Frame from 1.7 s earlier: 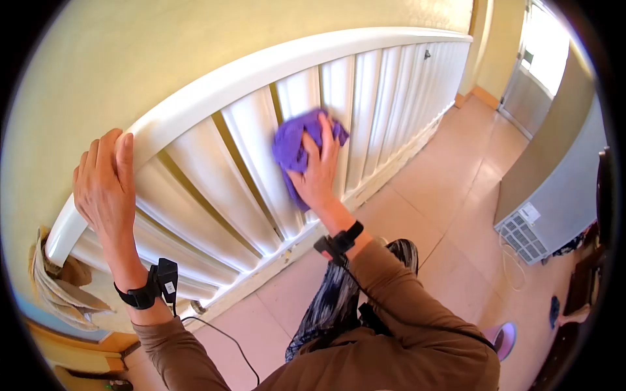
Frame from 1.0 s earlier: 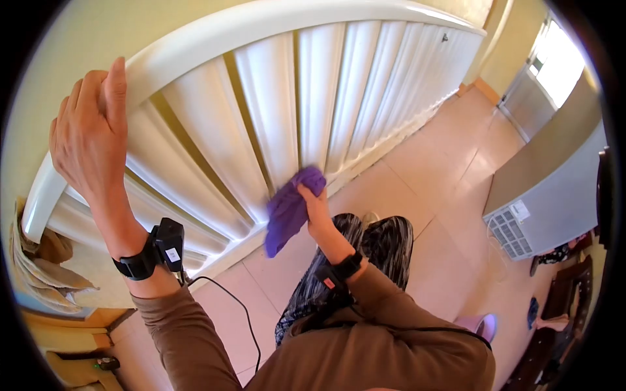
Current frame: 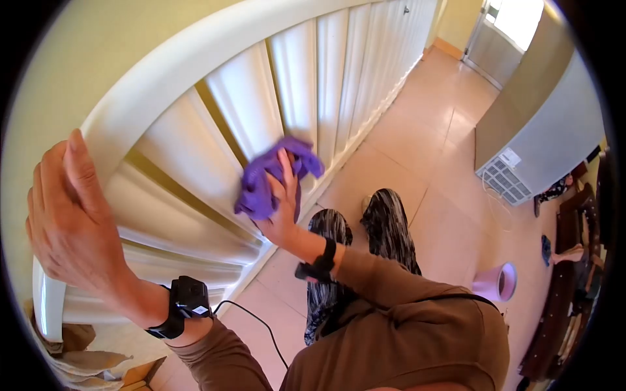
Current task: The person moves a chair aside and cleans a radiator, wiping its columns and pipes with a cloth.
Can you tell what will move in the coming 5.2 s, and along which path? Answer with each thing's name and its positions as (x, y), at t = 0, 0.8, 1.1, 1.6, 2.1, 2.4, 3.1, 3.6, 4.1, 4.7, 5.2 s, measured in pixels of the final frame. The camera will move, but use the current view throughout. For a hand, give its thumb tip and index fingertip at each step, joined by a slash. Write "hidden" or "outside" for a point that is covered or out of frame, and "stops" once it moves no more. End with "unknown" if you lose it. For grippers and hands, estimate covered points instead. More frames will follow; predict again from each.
purple cloth: (274, 178) (284, 206) (270, 189) (254, 174) (283, 217) (273, 193) (282, 203) (269, 129) (294, 180) (316, 115) (327, 122)
left hand: (77, 135)/(70, 148) (83, 134)/(70, 151) (92, 134)/(85, 172) (84, 152)/(72, 176) (74, 147)/(61, 157) (69, 159)/(53, 161) (67, 160)/(60, 174) (71, 164)/(53, 161) (59, 144)/(53, 174) (55, 161)/(52, 167) (58, 155)/(61, 162)
right hand: (243, 204)/(261, 171) (266, 231)/(276, 212) (236, 216)/(256, 181) (215, 190)/(232, 156) (286, 236)/(275, 223) (271, 186)/(277, 143) (283, 220)/(270, 218) (250, 113)/(273, 79) (300, 187)/(293, 193) (315, 128)/(315, 123) (308, 131)/(325, 108)

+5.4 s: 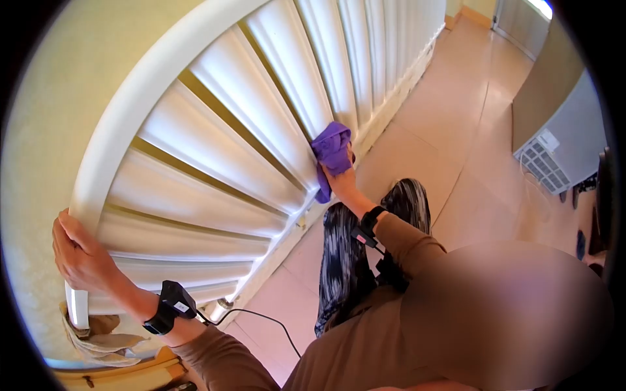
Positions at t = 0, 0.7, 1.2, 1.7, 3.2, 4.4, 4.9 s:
purple cloth: (333, 152) outside (353, 77) (361, 128) (383, 63) (391, 99) (400, 81)
left hand: (65, 215)/(67, 210) (68, 208)/(69, 207) (58, 225)/(62, 216) (65, 215)/(68, 214) (61, 221)/(61, 215) (53, 224)/(53, 215) unknown
right hand: (321, 163)/(335, 142) (295, 0)/outside (326, 91)/(353, 74) (366, 109)/(373, 120) (385, 33)/(394, 38) (387, 92)/(397, 88) unknown

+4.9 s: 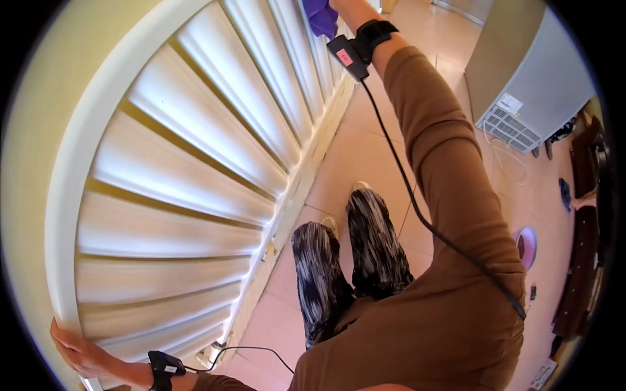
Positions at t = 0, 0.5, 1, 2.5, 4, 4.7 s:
purple cloth: (337, 86) (342, 66) (321, 92) (231, 64) (223, 142) (288, 189)

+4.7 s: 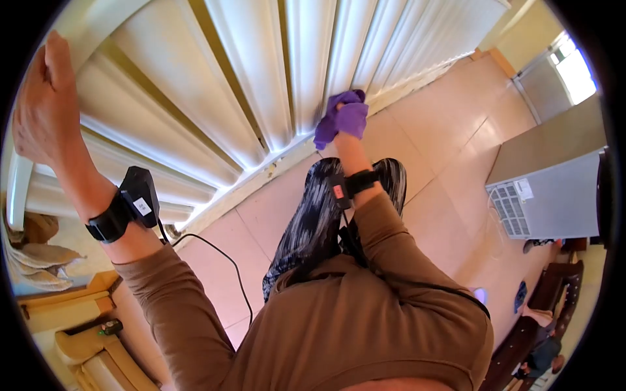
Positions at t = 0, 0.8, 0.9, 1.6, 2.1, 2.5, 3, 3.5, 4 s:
purple cloth: (342, 117) outside outside (305, 141) (279, 203) (272, 212) (218, 196) (306, 155) (391, 175)
right hand: (339, 102)/(341, 97) outside outside (288, 145)/(312, 133) (282, 190)/(270, 179) (274, 204)/(263, 193) (314, 172)/(315, 151) (363, 165)/(343, 144) (440, 173)/(417, 146)

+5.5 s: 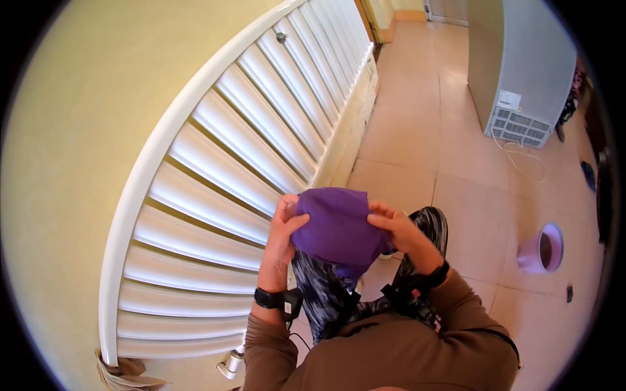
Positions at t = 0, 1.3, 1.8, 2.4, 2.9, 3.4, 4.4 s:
purple cloth: (336, 229) (276, 218) (288, 202) (316, 192) (351, 234) (334, 237) (341, 235)
left hand: (307, 216)/(301, 198) (177, 142)/(185, 127) (165, 151)/(170, 141) (210, 181)/(241, 165) (302, 237)/(312, 233) (279, 224)/(277, 218) (311, 221)/(322, 226)
right hand: (370, 214)/(362, 209) (370, 218)/(343, 192) (394, 146)/(380, 131) (397, 108)/(376, 111) (407, 197)/(387, 211) (394, 219)/(394, 203) (353, 210)/(358, 205)

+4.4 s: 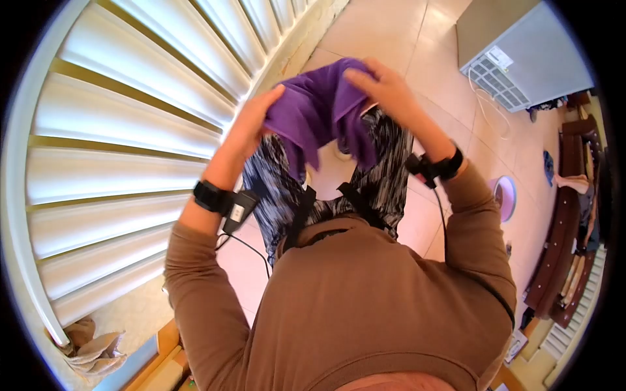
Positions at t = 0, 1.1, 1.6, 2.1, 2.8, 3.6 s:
purple cloth: (319, 108) (341, 29) outside outside (288, 15) outside
right hand: (348, 76)/(348, 75) (371, 22)/(342, 10) outside outside outside/(297, 2) outside

